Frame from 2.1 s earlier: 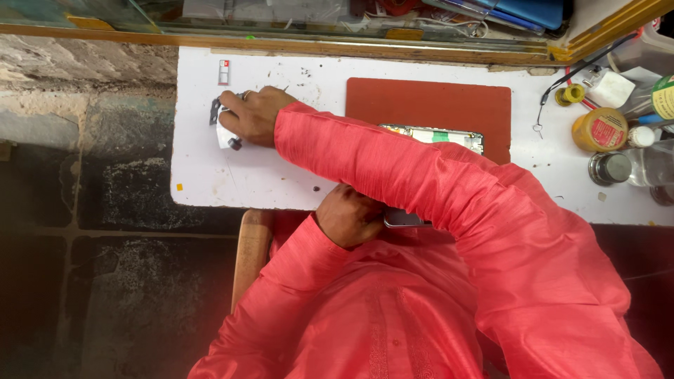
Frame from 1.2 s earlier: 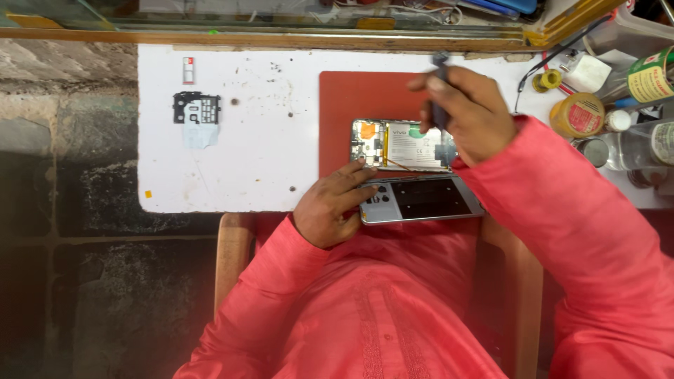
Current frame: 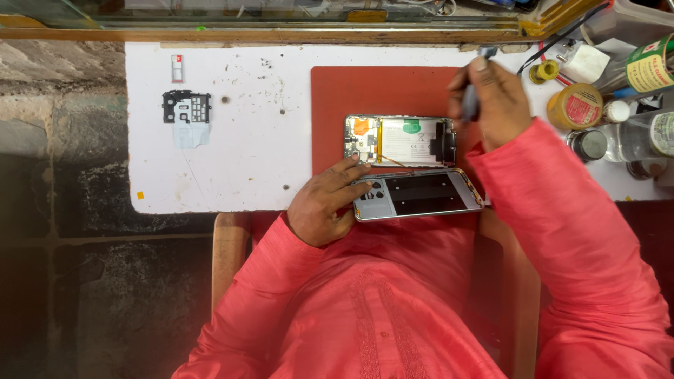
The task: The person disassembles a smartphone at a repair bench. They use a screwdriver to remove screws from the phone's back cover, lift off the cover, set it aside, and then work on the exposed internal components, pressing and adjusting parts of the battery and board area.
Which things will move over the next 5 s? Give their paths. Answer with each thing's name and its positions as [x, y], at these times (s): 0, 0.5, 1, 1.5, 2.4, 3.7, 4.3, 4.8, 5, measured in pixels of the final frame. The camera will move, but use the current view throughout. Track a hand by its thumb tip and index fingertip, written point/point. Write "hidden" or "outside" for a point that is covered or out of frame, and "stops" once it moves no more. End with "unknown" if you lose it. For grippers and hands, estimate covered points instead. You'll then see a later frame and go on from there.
grey precision screwdriver: [474, 93] [507, 111] [489, 116] stops
phone back cover: [416, 195] [410, 194] [401, 192] [395, 193] [392, 192] [402, 194] stops
left hand: [345, 206]/[368, 187] [338, 202]/[360, 184] [330, 196]/[359, 180] [327, 195]/[353, 179] [323, 194]/[352, 178] [334, 194]/[362, 180] stops
right hand: [480, 67]/[459, 91] [498, 119]/[517, 103] [502, 116]/[495, 112] [504, 161]/[502, 156] [623, 159]/[637, 152] [386, 147]/[368, 150] [381, 151]/[367, 152] [387, 153]/[368, 154] [387, 152]/[370, 153]

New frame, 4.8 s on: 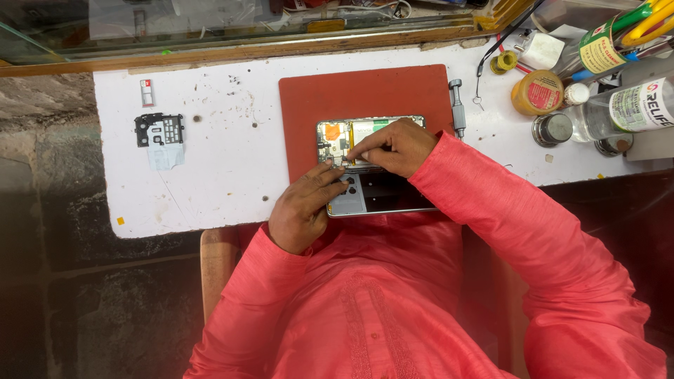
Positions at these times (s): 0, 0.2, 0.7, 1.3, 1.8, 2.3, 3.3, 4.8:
phone back cover: [386, 193] [387, 192] [387, 192] [386, 192] [389, 197] [298, 191] [223, 153] [204, 143]
left hand: [319, 200]/[345, 183] [319, 201]/[345, 184] [318, 201]/[346, 184] [319, 200]/[346, 183] [318, 205]/[344, 192] [258, 174]/[239, 139] [190, 166]/[182, 153] [235, 164]/[164, 150]
right hand: [369, 155]/[350, 157] [368, 154]/[352, 156] [359, 149]/[349, 155] [364, 142]/[353, 148] [454, 222]/[440, 191] [347, 237]/[342, 230] [246, 216]/[235, 208] [320, 207]/[319, 198]

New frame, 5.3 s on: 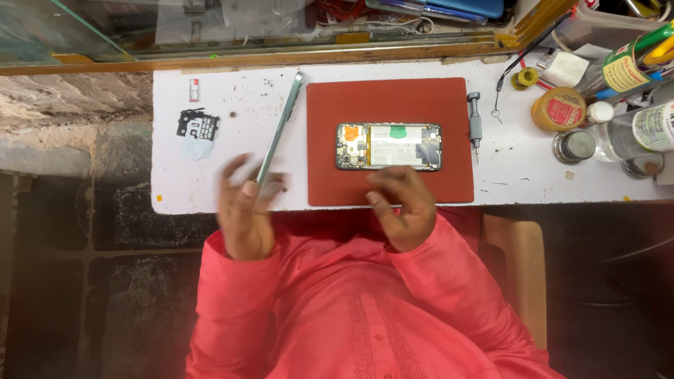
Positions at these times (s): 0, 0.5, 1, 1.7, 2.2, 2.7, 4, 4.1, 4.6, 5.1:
phone back cover: [279, 132] [273, 168] [240, 174] [335, 130] [374, 135] [376, 137] [354, 127] [356, 125] [365, 134] [372, 164]
left hand: [256, 184]/[255, 164] [348, 153]/[362, 134] [268, 189]/[217, 154] [357, 151]/[299, 107] [355, 142]/[359, 114] [358, 144]/[361, 114] [310, 121]/[379, 106] [312, 118]/[382, 106] [333, 161]/[386, 125] [361, 169]/[356, 125]
right hand: [373, 195]/[372, 178] [345, 163]/[365, 124] [337, 187]/[347, 151] [352, 181]/[352, 144] [397, 162]/[393, 127] [398, 166]/[396, 130] [365, 205]/[378, 179] [373, 197]/[386, 177] [389, 186]/[401, 155] [413, 169]/[416, 158]

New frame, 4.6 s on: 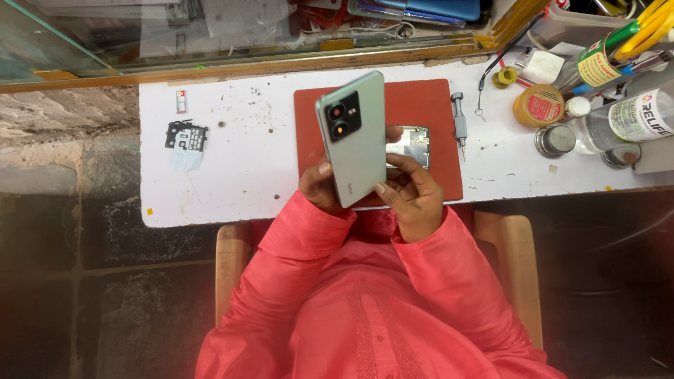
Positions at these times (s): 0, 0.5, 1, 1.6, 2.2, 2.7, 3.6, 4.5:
phone back cover: [354, 138] [362, 167] [375, 149] [386, 137] [370, 142] [380, 143] [360, 156] [223, 141]
left hand: [324, 165]/[374, 128] [352, 172]/[345, 129] [334, 168]/[333, 153] [329, 156]/[306, 124] [356, 170]/[363, 158] [364, 168]/[369, 156] [319, 198]/[341, 182] [191, 149]/[172, 125]
right hand: [380, 188]/[391, 156] [403, 170]/[405, 159] [430, 156]/[439, 142] [422, 161]/[434, 148] [394, 179]/[406, 162] [356, 186]/[416, 150] [381, 180]/[386, 146] [224, 177]/[245, 125]

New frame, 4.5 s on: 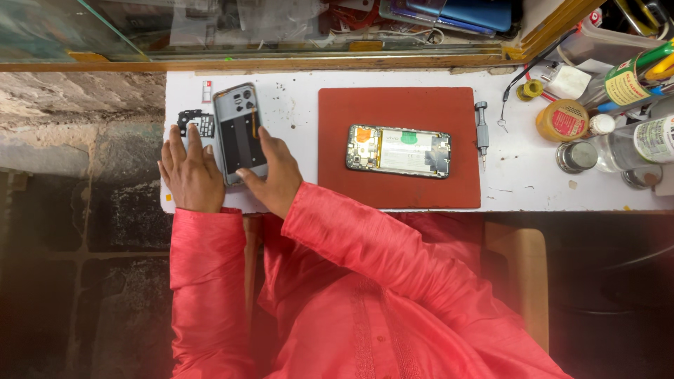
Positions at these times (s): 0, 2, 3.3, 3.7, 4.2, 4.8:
left hand: [207, 139]/[190, 114] [211, 192]/[183, 152] [359, 190]/[352, 141] [360, 191]/[356, 145] stops
right hand: [238, 169]/[263, 120] [590, 311]/outside [391, 145]/[384, 145] [381, 136]/[377, 139] [380, 134]/[377, 138] [395, 126]/[388, 128]

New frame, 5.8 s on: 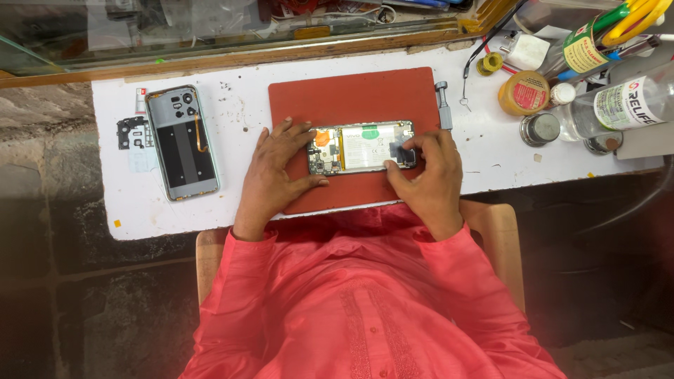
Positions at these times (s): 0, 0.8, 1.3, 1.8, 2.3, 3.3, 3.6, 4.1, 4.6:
right hand: [394, 161]/[410, 148] [414, 153]/[407, 140] [401, 148]/[407, 140] [388, 129]/[388, 125] [397, 124]/[397, 120] [400, 125]/[399, 122] [403, 131]/[403, 129] stops

